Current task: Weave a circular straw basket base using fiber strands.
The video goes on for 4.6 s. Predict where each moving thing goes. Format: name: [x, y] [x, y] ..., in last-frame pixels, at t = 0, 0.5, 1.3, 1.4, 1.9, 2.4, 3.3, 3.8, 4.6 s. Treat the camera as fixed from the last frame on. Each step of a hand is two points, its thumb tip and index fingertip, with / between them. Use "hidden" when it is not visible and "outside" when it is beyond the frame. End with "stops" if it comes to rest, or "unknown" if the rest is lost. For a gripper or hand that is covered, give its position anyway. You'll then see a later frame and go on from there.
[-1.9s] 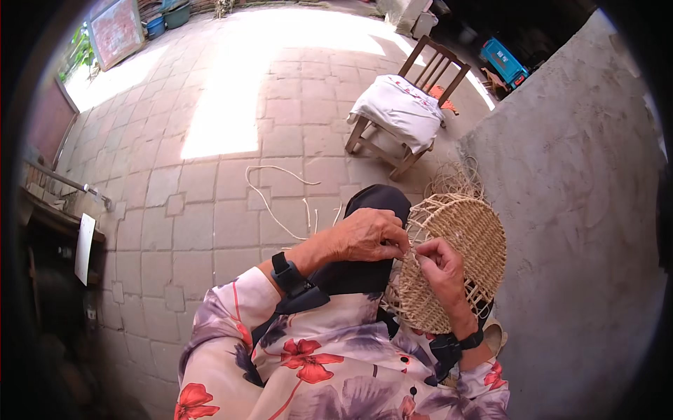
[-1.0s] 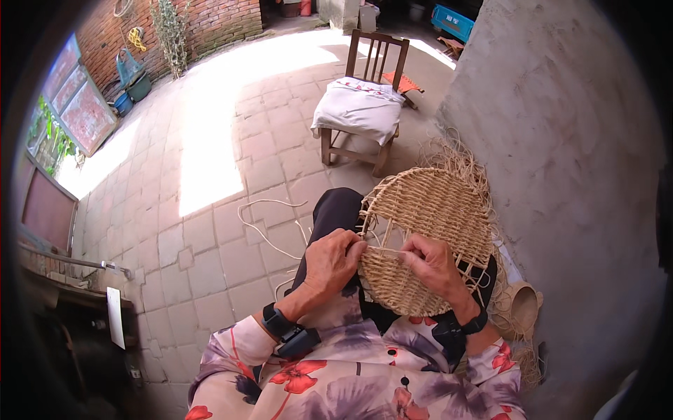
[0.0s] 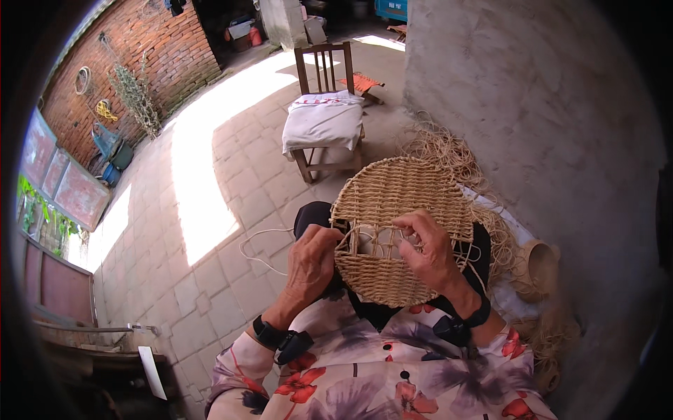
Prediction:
long twisted fiber strand: [368, 235] [356, 251] [362, 252] [364, 250] [381, 256] [397, 244] [431, 249] [429, 247] [460, 253]
left hand: [336, 247]/[338, 238] [332, 252]/[336, 244] [342, 254]/[349, 249] [342, 255]/[347, 248] [360, 265]/[358, 254] [381, 261]/[382, 254] [402, 264]/[406, 257] [404, 253]/[404, 247] [426, 264]/[430, 259]
right hand: [398, 244]/[394, 228] [378, 257]/[379, 250] [375, 247]/[369, 233] [382, 246]/[382, 232] [403, 264]/[408, 259] [408, 248]/[408, 230] [441, 266]/[442, 256] [445, 260]/[447, 258] [474, 258]/[475, 240]

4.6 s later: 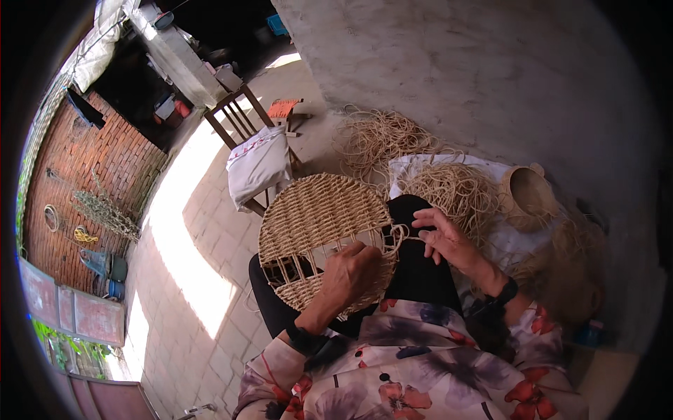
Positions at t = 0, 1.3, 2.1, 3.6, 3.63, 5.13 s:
long twisted fiber strand: [405, 237] [404, 254] [386, 225] [397, 224] [397, 224] [370, 258]
left hand: [375, 264]/[376, 257] [384, 258]/[383, 245] [348, 247]/[346, 247] [371, 251]/[384, 214] [372, 251]/[384, 213] [347, 270]/[354, 272]
right hand: [420, 237]/[417, 216] [430, 260]/[431, 255] [401, 268]/[391, 244] [405, 226]/[403, 213] [405, 227]/[403, 215] [384, 252]/[381, 247]

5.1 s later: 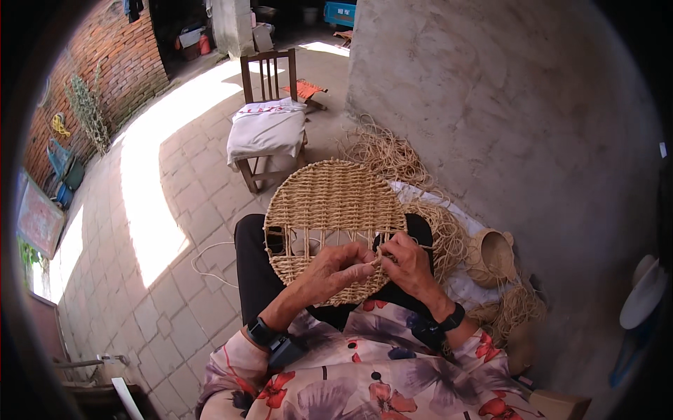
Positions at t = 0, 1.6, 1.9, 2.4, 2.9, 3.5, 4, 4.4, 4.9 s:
long twisted fiber strand: [377, 258] [362, 245] [350, 236] [309, 244] [335, 243] [285, 242] [300, 245] [292, 238] [254, 242]
left hand: [364, 261]/[364, 266] [351, 250]/[371, 221] [329, 241]/[338, 226] [290, 246]/[288, 224] [323, 249]/[342, 219] [245, 241]/[242, 229] [280, 244]/[284, 217] [285, 249]/[296, 220] [219, 245]/[219, 233]
right hand: [384, 258]/[383, 252] [368, 248]/[368, 247] [369, 243]/[370, 236] [327, 251]/[329, 250] [337, 243]/[342, 241] [329, 236]/[329, 227] [322, 242]/[327, 243] [298, 252]/[299, 240] [422, 222]/[423, 218]

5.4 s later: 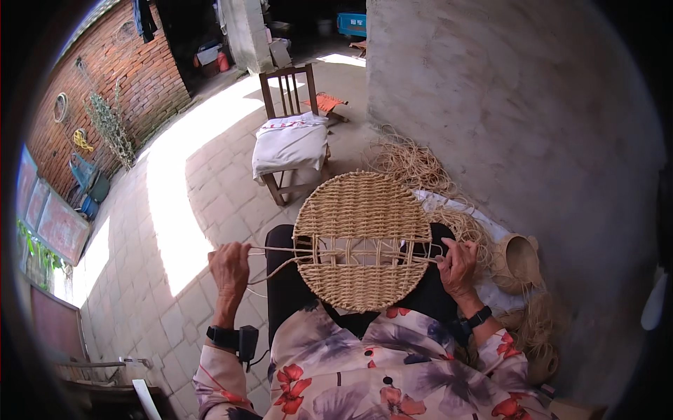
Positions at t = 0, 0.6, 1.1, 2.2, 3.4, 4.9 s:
long twisted fiber strand: [276, 249] [279, 252] [305, 256] [442, 254] [364, 256] [302, 262]
left hand: [250, 250]/[244, 259] [253, 252]/[248, 258] [292, 259]/[288, 256] [278, 254]/[273, 254] [282, 261]/[282, 258] [281, 264]/[281, 261]
right hand: [434, 255]/[442, 241] [431, 257]/[441, 242] [430, 256]/[439, 242] [552, 227]/[564, 220] [448, 241]/[439, 254] [479, 247]/[476, 251]

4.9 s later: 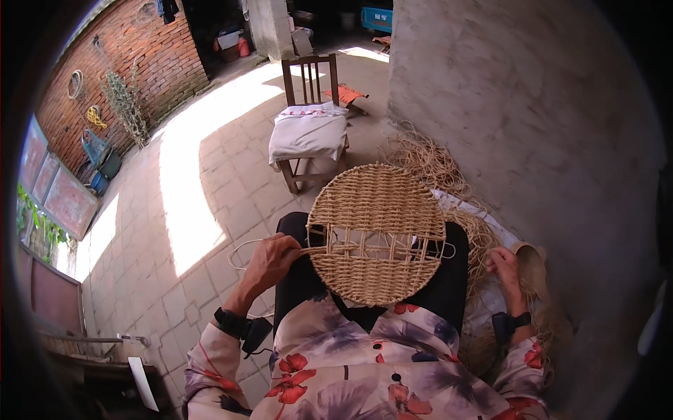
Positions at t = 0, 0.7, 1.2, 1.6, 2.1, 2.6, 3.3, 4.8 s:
long twisted fiber strand: [316, 249] [295, 257] [295, 257] [295, 257] [317, 252] [317, 254] [309, 255] [301, 257]
left hand: [294, 249]/[294, 246] [378, 256]/[386, 245] [381, 259]/[384, 252] [366, 264]/[373, 257] [311, 262]/[309, 256] [309, 255]/[307, 255] [312, 259]/[308, 248] [325, 254]/[327, 256]
right hand: [492, 252]/[488, 255] [420, 256]/[415, 246] [425, 264]/[422, 259] [425, 268]/[413, 258] [376, 257]/[365, 249] [378, 256]/[372, 250] [336, 255]/[339, 254] [342, 249]/[344, 247]

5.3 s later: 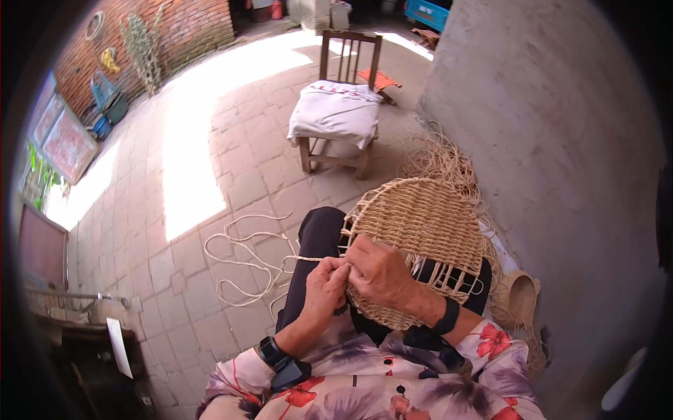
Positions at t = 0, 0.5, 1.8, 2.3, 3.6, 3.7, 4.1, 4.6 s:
long twisted fiber strand: [316, 259] [364, 260] [450, 268] [394, 313] [323, 209] [323, 209] [331, 239] [337, 224]
left hand: [344, 262]/[348, 266] [340, 259]/[340, 264] [359, 268]/[359, 258] [128, 279]/[125, 280] [328, 276]/[331, 264] [340, 274]/[342, 260] [354, 279]/[351, 265] [320, 266]/[318, 258]
right hand: [354, 265]/[353, 261] [382, 293]/[389, 285] [524, 269]/[528, 267] [526, 250]/[529, 254] [371, 256]/[377, 256] [370, 259]/[377, 258] [353, 244]/[357, 244] [363, 245]/[378, 245]

